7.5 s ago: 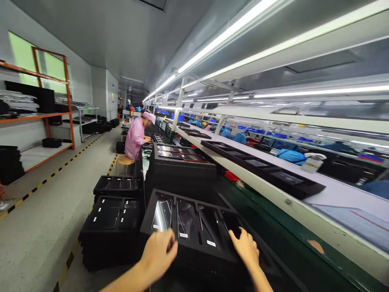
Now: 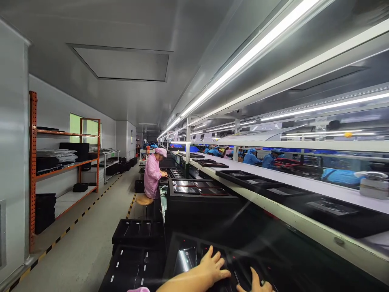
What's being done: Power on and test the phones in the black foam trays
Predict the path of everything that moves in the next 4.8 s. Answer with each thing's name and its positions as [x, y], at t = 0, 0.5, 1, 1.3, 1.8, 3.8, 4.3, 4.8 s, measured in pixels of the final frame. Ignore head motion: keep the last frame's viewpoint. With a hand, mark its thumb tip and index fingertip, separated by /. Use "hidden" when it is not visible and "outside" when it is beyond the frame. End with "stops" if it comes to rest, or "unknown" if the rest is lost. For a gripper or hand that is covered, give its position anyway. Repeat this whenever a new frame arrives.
black foam tray of phones: [219, 266] [219, 266] [219, 266] [219, 266] [219, 266] hidden hidden outside

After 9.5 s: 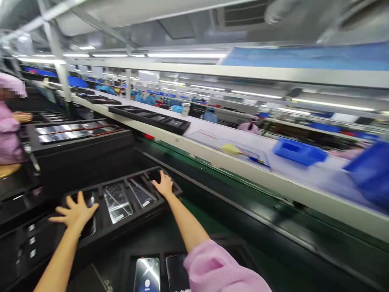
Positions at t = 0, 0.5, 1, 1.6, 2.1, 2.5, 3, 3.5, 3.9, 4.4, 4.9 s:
left hand: [91, 200]/[80, 194] [125, 196]/[113, 184] stops
right hand: [155, 182]/[162, 172] [133, 196]/[144, 180] stops

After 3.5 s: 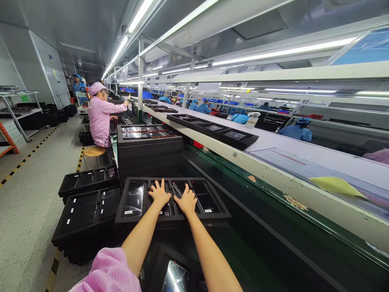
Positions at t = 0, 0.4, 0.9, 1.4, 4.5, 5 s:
right hand: [176, 196]/[187, 185] [176, 197]/[187, 185] [176, 196]/[187, 185] [176, 197]/[187, 185] outside outside

